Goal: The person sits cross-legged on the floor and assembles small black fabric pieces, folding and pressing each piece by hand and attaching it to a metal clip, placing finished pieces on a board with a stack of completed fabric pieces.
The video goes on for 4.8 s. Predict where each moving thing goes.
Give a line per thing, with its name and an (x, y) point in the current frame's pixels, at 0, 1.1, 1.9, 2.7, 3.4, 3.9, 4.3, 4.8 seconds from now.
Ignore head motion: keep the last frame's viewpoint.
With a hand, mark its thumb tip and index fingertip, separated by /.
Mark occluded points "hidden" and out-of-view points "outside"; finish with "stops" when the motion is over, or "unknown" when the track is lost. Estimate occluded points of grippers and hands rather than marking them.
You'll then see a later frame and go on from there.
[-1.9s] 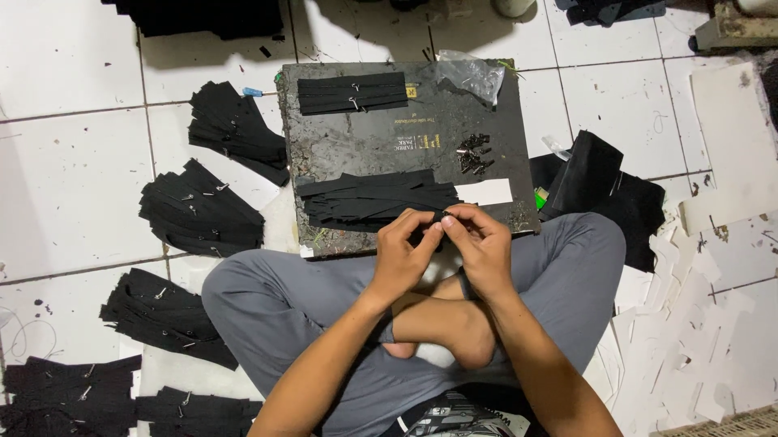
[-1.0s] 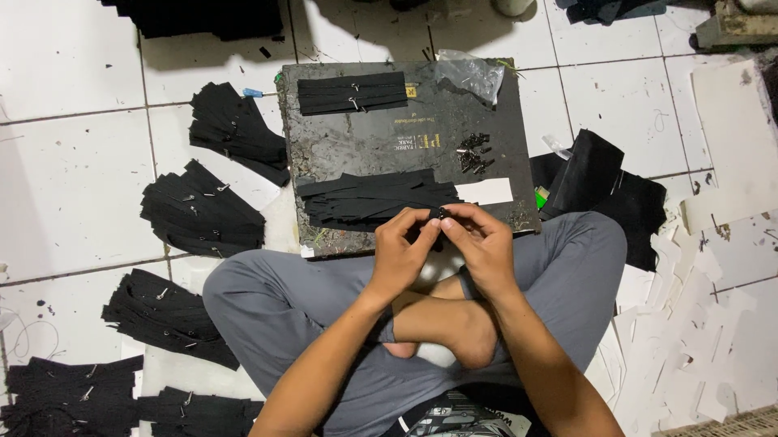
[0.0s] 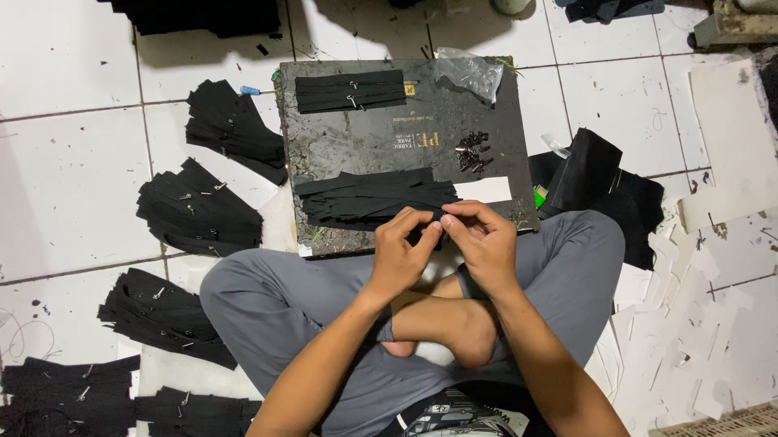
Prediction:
left hand: (436, 223)/(439, 226) (436, 223)/(438, 228) (435, 225)/(438, 226) (431, 220)/(435, 223) (432, 218)/(435, 221) (435, 219)/(436, 219) (434, 218)/(435, 223) (417, 209)/(420, 210)
right hand: (444, 220)/(446, 209) (444, 219)/(445, 210) (441, 222)/(443, 213) (443, 220)/(442, 207) (435, 216)/(435, 209) (440, 215)/(439, 210) (441, 217)/(440, 213) (431, 226)/(431, 222)

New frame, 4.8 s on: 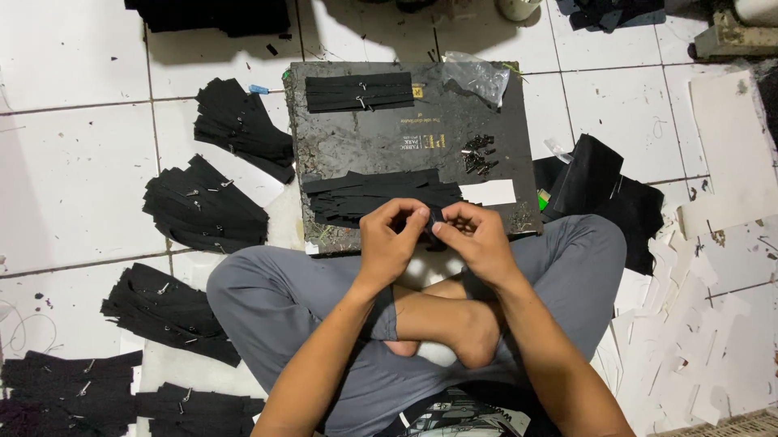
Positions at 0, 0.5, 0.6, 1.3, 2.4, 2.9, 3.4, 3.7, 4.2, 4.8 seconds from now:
black zipper strip: (432, 229) (428, 221) (427, 220) (414, 217) (373, 124) (355, 101) stops
black zipper strip: hidden hidden hidden hidden hidden hidden hidden hidden (388, 218) (431, 224)
left hand: (424, 210)/(426, 212) (414, 205)/(413, 203) (420, 208)/(418, 206) (397, 191)/(396, 197) (310, 119)/(305, 121) (318, 118)/(324, 100) (267, 129)/(274, 114) (345, 199)/(360, 190) (401, 245)/(403, 237) (404, 209)/(407, 210)
right hand: (436, 228)/(436, 224) (432, 230)/(432, 214) (432, 225)/(431, 215) (423, 230)/(420, 229) (435, 128)/(434, 109) (395, 113)/(386, 102) (432, 154)/(425, 144) (429, 212)/(428, 200) (436, 212)/(434, 208) (451, 260)/(447, 253)

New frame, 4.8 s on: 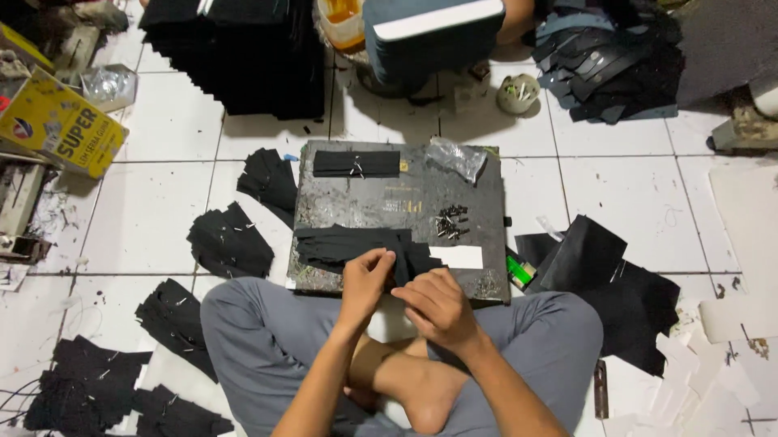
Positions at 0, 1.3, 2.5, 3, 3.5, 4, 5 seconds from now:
small metal zipper slider: hidden hidden hidden (462, 214) (460, 233) (450, 245) (424, 261)
left hand: (386, 253)/(393, 255) (403, 265)/(405, 265) (399, 254)/(400, 253) (413, 249)/(415, 248) (410, 244)/(413, 245) (413, 249)/(416, 249) (411, 257)/(409, 260)
right hand: (401, 299)/(394, 291) (414, 271)/(415, 265) (450, 243)/(447, 239) (462, 222)/(463, 217) (474, 232)/(471, 226) (459, 244)/(456, 237) (427, 259)/(429, 253)

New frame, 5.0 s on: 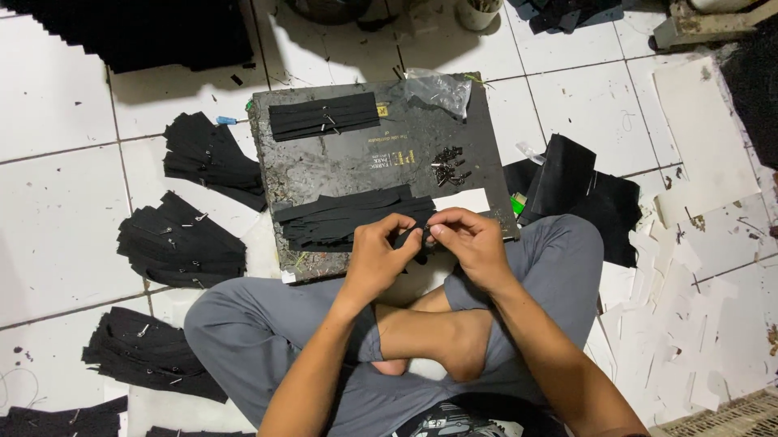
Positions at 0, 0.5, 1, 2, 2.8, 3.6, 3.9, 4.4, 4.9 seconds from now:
small metal zipper slider: (428, 232) (426, 227) (429, 224) (426, 226) (423, 220) (423, 219) (422, 217) (422, 217) hidden

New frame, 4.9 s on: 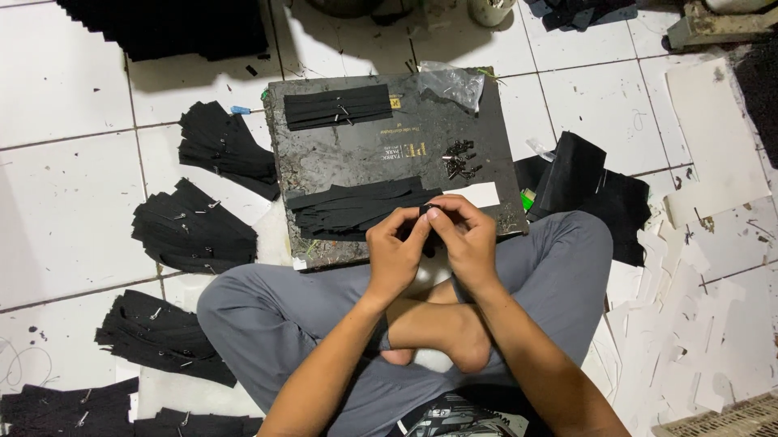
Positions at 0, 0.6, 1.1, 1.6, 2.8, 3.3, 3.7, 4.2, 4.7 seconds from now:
black zipper strip: (429, 232) (429, 233) (436, 232) (432, 234) (421, 219) (415, 217) (412, 216) (412, 215) (402, 213)
small metal zipper slider: hidden hidden hidden (433, 220) (419, 224) (416, 223) (413, 220) (413, 214) (407, 204)
left hand: (428, 216)/(431, 218) (426, 217)/(430, 218) (435, 223)/(436, 221) (424, 219)/(428, 212) (409, 206)/(409, 204) (399, 203)/(400, 203) (398, 203)/(394, 206) (398, 201)/(398, 210) (383, 196)/(382, 212)
right hand: (431, 214)/(430, 209) (430, 214)/(428, 211) (437, 215)/(435, 212) (437, 224)/(436, 220) (434, 226)/(429, 225) (426, 229)/(422, 227) (424, 230)/(420, 227) (419, 225)/(415, 223) (415, 223)/(410, 221)

